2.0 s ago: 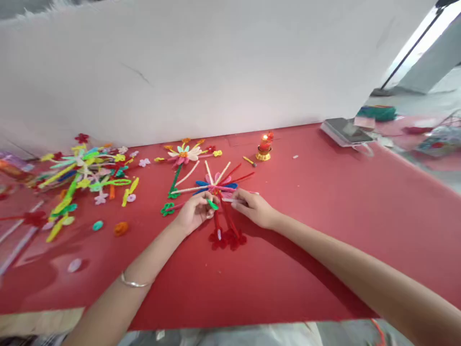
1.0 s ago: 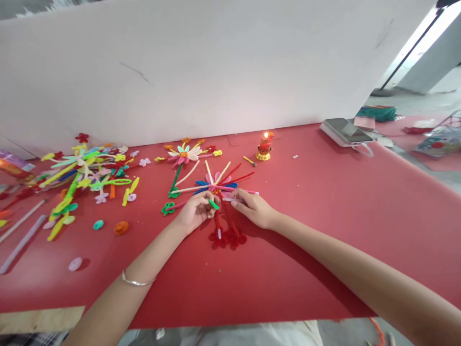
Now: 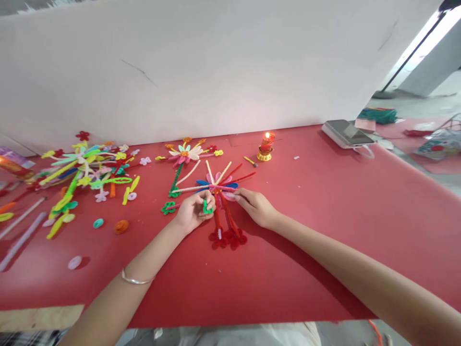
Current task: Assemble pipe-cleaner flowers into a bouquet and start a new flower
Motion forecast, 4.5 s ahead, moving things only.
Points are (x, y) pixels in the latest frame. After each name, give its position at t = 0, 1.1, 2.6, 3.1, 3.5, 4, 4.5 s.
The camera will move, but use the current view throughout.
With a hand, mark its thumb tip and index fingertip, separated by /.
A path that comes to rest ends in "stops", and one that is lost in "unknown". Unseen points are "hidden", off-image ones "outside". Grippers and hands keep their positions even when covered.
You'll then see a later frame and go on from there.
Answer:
small green pipe-cleaner flower: (207, 208) (205, 247) hidden hidden hidden hidden hidden
left hand: (206, 204)/(206, 204) (209, 245)/(211, 251) (219, 205)/(220, 205) (221, 207)/(223, 207) stops

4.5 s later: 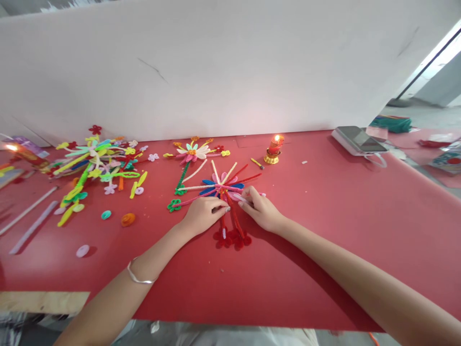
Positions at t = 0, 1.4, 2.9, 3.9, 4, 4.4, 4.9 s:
translucent glue stick: (238, 197) (236, 200) (235, 202) (234, 204) (234, 204) (233, 204) (233, 208)
left hand: (227, 208)/(229, 209) (227, 209)/(228, 210) (224, 206)/(229, 208) (225, 208)/(231, 203) (224, 206)/(230, 196) (225, 209)/(232, 201) (232, 209)/(232, 213)
right hand: (241, 202)/(244, 201) (240, 202)/(241, 205) (240, 202)/(239, 209) (239, 203)/(239, 212) (239, 203)/(240, 212) (239, 203)/(239, 211) (238, 209)/(234, 211)

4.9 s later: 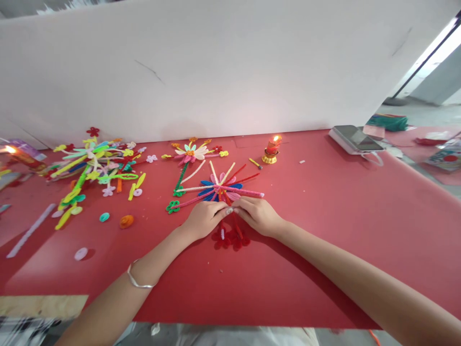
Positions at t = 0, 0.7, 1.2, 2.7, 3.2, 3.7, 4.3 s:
left hand: (231, 210)/(231, 214) (226, 203)/(221, 215) (232, 210)/(232, 212) (233, 210)/(229, 222) (233, 206)/(228, 221) (228, 204)/(233, 213) (234, 213)/(229, 225)
right hand: (237, 210)/(233, 212) (239, 207)/(237, 206) (238, 210)/(235, 211) (240, 211)/(235, 213) (243, 208)/(235, 209) (247, 203)/(240, 202) (247, 205)/(238, 209)

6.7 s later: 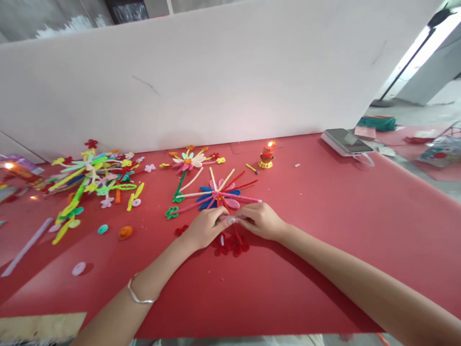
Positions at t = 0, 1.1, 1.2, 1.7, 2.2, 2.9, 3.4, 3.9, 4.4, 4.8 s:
small green pipe-cleaner flower: hidden hidden hidden (212, 217) (211, 217) (213, 214) (217, 214) (218, 213) (221, 210) (223, 212)
translucent glue stick: (230, 217) (232, 216) (232, 216) (233, 215) (231, 213) (277, 158) (274, 152) stops
left hand: (233, 218)/(229, 222) (229, 213)/(222, 224) (228, 213)/(223, 224) (227, 218)/(226, 221) (224, 216)/(222, 220) (222, 211)/(224, 212) (222, 213)/(227, 213) (220, 212)/(226, 211) (224, 211)/(225, 209) (223, 211)/(227, 212)
right hand: (238, 218)/(238, 222) (238, 218)/(237, 220) (237, 218)/(238, 220) (240, 217)/(235, 218) (239, 213)/(236, 214) (282, 164)/(281, 168) (282, 156)/(283, 165) (281, 157)/(281, 163) stops

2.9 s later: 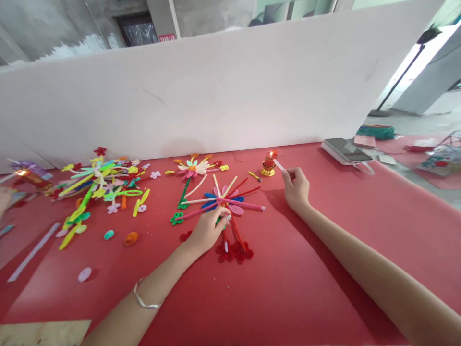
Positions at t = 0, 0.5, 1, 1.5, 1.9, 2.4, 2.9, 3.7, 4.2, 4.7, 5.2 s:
small green pipe-cleaner flower: (219, 220) (223, 220) (224, 220) (226, 216) (228, 218) (225, 218) (224, 215) (232, 219) (234, 219) (229, 213) (232, 217)
translucent glue stick: (280, 166) (278, 160) (278, 160) (278, 159) (277, 160) (279, 159) (278, 159) (278, 160) (278, 159) (268, 173) (249, 208)
left hand: (228, 217)/(229, 218) (227, 220)/(232, 220) (226, 219)/(232, 217) (229, 217)/(230, 215) (228, 218)/(232, 218) (228, 218)/(233, 218) (228, 215)/(232, 213) (233, 221)/(234, 220) (233, 222)/(234, 222) (229, 213)/(228, 206) (233, 217)/(231, 210)
right hand: (285, 172)/(285, 176) (285, 164)/(286, 173) (284, 165)/(284, 171) (284, 165)/(284, 170) (284, 166)/(284, 169) (284, 165)/(284, 168) (284, 165)/(284, 168) (283, 165)/(284, 167) (283, 165)/(284, 168) (276, 177)/(277, 189) (259, 209)/(253, 208)

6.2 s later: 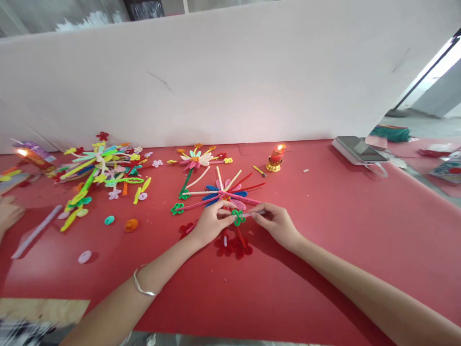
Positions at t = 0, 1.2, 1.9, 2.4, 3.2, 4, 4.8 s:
small green pipe-cleaner flower: (238, 217) (238, 219) (237, 218) (231, 220) (208, 191) (244, 240) (240, 235)
translucent glue stick: (249, 214) (246, 223) (265, 190) (264, 195) (242, 225) (253, 210) (260, 205)
pink and blue pipe-cleaner flower with long spokes: (224, 194) (224, 194) (224, 194) (224, 194) (245, 194) (243, 191) (243, 190)
left hand: (237, 218)/(235, 211) (237, 219)/(234, 210) (236, 218)/(235, 210) (230, 219)/(232, 216) (206, 190)/(204, 185) (244, 239)/(248, 239) (243, 234)/(241, 232)
right hand: (252, 214)/(249, 215) (252, 226)/(258, 239) (273, 196)/(268, 195) (257, 204)/(267, 205) (248, 231)/(252, 236) (256, 226)/(260, 224) (244, 224)/(253, 212)

